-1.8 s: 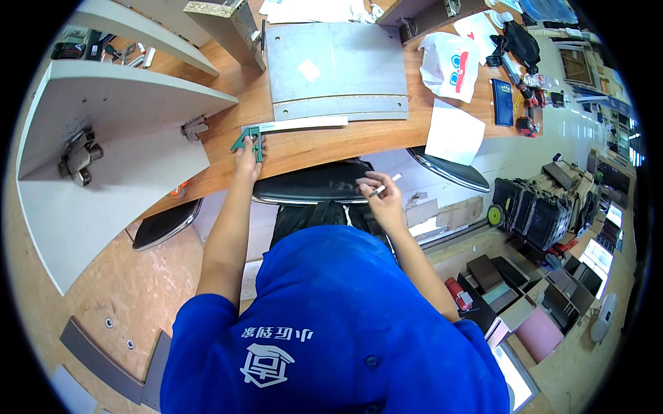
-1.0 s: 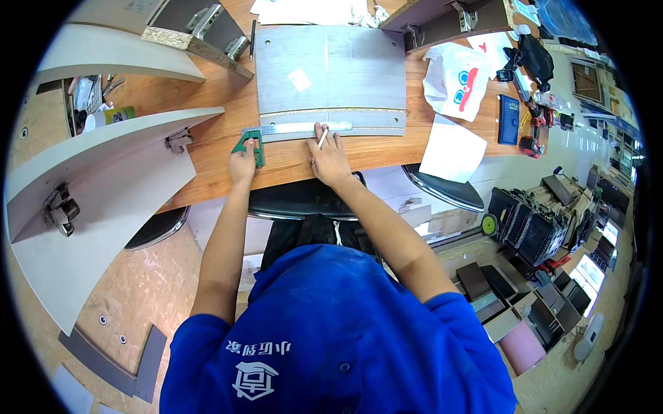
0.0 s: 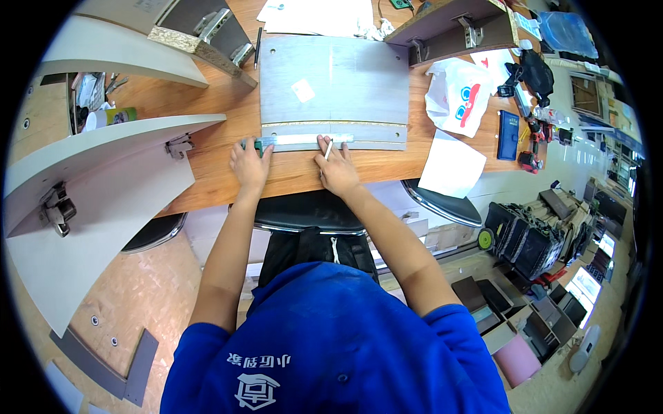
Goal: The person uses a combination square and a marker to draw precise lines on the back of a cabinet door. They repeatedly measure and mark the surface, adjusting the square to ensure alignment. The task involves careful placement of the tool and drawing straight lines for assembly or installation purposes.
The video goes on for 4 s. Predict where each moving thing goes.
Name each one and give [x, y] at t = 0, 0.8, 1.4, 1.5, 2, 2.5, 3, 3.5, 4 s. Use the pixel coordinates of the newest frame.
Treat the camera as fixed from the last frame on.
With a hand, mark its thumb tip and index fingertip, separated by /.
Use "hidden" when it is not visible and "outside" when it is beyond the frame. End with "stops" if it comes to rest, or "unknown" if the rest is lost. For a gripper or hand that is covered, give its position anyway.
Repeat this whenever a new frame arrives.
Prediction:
white marker pen with black tip: [328, 150] [329, 151] [334, 150] [333, 151] [333, 152] [338, 151] [301, 126] [281, 126] [274, 128]
left hand: [271, 148]/[253, 140] [281, 144]/[251, 137] [287, 144]/[247, 133] [287, 143]/[245, 134] [290, 161]/[268, 145] [300, 170]/[287, 144] [302, 164]/[292, 142] [304, 166]/[295, 145] [302, 169]/[293, 148]
right hand: [323, 170]/[320, 160] [326, 171]/[322, 161] [328, 168]/[323, 159] [327, 167]/[322, 159] [328, 168]/[323, 159] [332, 168]/[326, 159] [290, 127]/[289, 125] [272, 133]/[272, 131] [266, 134]/[268, 132]

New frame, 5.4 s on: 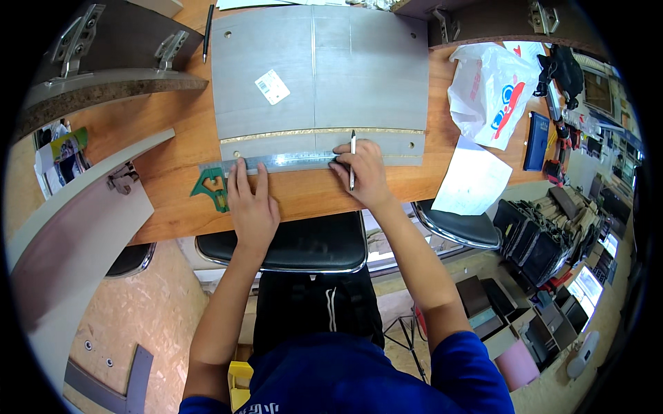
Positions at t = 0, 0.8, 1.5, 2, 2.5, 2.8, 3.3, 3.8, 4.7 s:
combination square with green head and steel ruler: [265, 162] [266, 161] [268, 170] [290, 177] [301, 178] stops
white marker pen with black tip: [352, 158] [355, 158] [353, 158] [326, 147] [312, 155] [316, 157] [326, 166] [327, 167] [339, 218]
left hand: [265, 195]/[261, 165] [266, 195]/[257, 165] [228, 203]/[201, 193] [277, 233]/[281, 236] [314, 238]/[313, 240] [289, 211]/[281, 199] [296, 174]/[301, 124] [302, 170]/[302, 123] [303, 170]/[300, 123]
right hand: [335, 164]/[340, 158] [337, 164]/[343, 158] [334, 165]/[340, 157] [306, 158]/[315, 143] [298, 168]/[301, 153] [302, 169]/[305, 155] [312, 179]/[312, 164] [313, 179]/[313, 165] [325, 230]/[327, 215]

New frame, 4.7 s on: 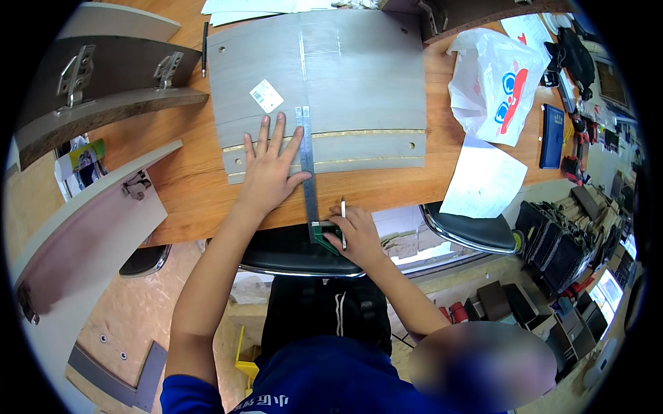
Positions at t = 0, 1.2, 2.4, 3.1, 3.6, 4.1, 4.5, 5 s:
combination square with green head and steel ruler: [309, 183] [292, 174] [278, 163] [268, 154] stops
white marker pen with black tip: [343, 223] [280, 202] [307, 206] [316, 175] [321, 174] [322, 170] stops
left hand: [306, 175]/[300, 129] [248, 209]/[233, 210] [204, 197]/[205, 199] [205, 177]/[206, 180] [255, 179]/[240, 160] [270, 175]/[256, 153] [279, 175]/[264, 153] [292, 180]/[273, 153]
right hand: [330, 234]/[331, 220] [274, 213]/[267, 201] [304, 215]/[294, 206] [311, 186]/[304, 169] [317, 185]/[307, 167] [317, 181]/[308, 164] [320, 180]/[311, 164] [322, 180]/[312, 164]

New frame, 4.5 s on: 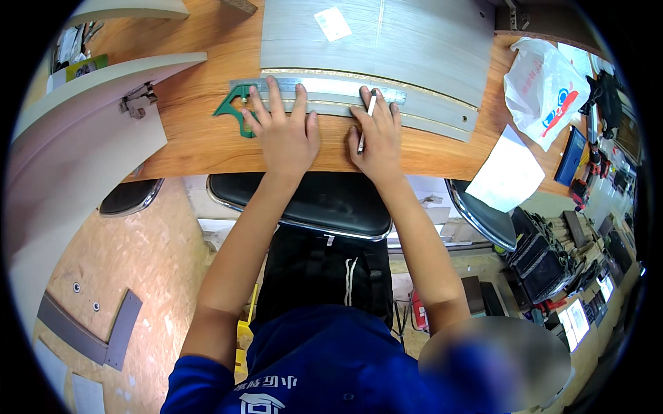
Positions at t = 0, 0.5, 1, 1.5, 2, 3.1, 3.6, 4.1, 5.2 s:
white marker pen with black tip: [367, 120] [366, 121] [364, 122] [336, 76] [282, 61] [296, 55] [306, 54] [267, 53] [291, 51]
left hand: [312, 114]/[299, 87] [324, 122]/[309, 89] [328, 126]/[330, 90] [336, 123]/[329, 96] [340, 124]/[334, 101] [341, 123]/[337, 96] [338, 122]/[336, 93] [336, 125]/[331, 99] [328, 122]/[323, 92]
right hand: [356, 128]/[352, 109] [358, 129]/[355, 109] [355, 132]/[351, 111] [318, 75]/[311, 63] [269, 70]/[272, 69] [284, 65]/[294, 64] [294, 65]/[301, 66] [260, 64]/[272, 66] [286, 63]/[296, 63]

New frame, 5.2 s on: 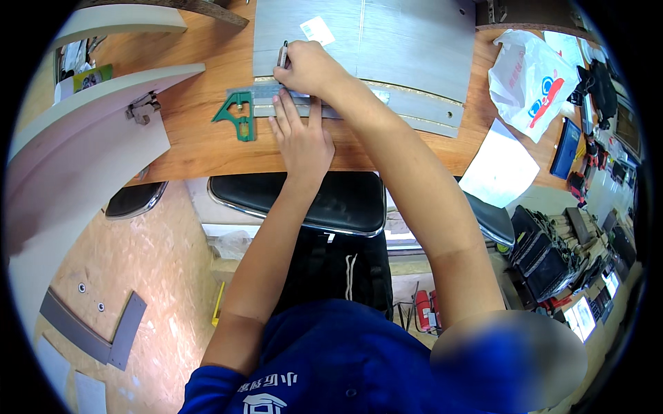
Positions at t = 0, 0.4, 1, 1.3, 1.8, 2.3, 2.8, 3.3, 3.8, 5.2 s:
white marker pen with black tip: [283, 59] [350, 61] [351, 62] [378, 65] [349, 63] [394, 73] [418, 86] [419, 93] [402, 97] [263, 79]
left hand: [320, 124]/[314, 96] [312, 129]/[311, 94] [311, 129]/[311, 94] [311, 130]/[310, 95] [312, 130]/[311, 95] [310, 130]/[312, 95] [320, 130]/[323, 98] [348, 141]/[341, 104] [350, 145]/[353, 106] [363, 144]/[350, 108]
right hand: [278, 71]/[288, 70] [342, 71]/[347, 71] [345, 73]/[352, 73] [368, 73]/[376, 76] [338, 72]/[347, 73] [382, 73]/[385, 78] [407, 78]/[405, 82] [406, 84]/[404, 88] [387, 93]/[390, 96] [264, 85]/[271, 84]

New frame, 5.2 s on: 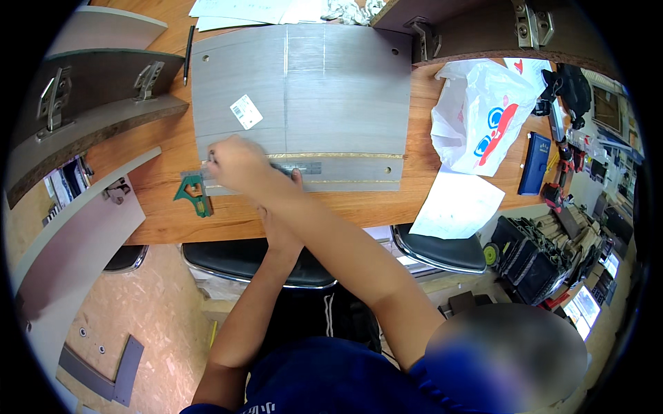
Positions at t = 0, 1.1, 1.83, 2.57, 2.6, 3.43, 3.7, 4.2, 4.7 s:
white marker pen with black tip: [211, 157] [336, 144] [270, 145] [346, 166] [345, 165] [355, 170] stops
right hand: [212, 164]/[220, 160] [325, 151]/[330, 151] [272, 154]/[278, 153] [341, 162]/[334, 152] [338, 161]/[333, 153] [333, 163]/[347, 167] [334, 163]/[348, 167] [332, 163]/[346, 166] [330, 162]/[343, 165]

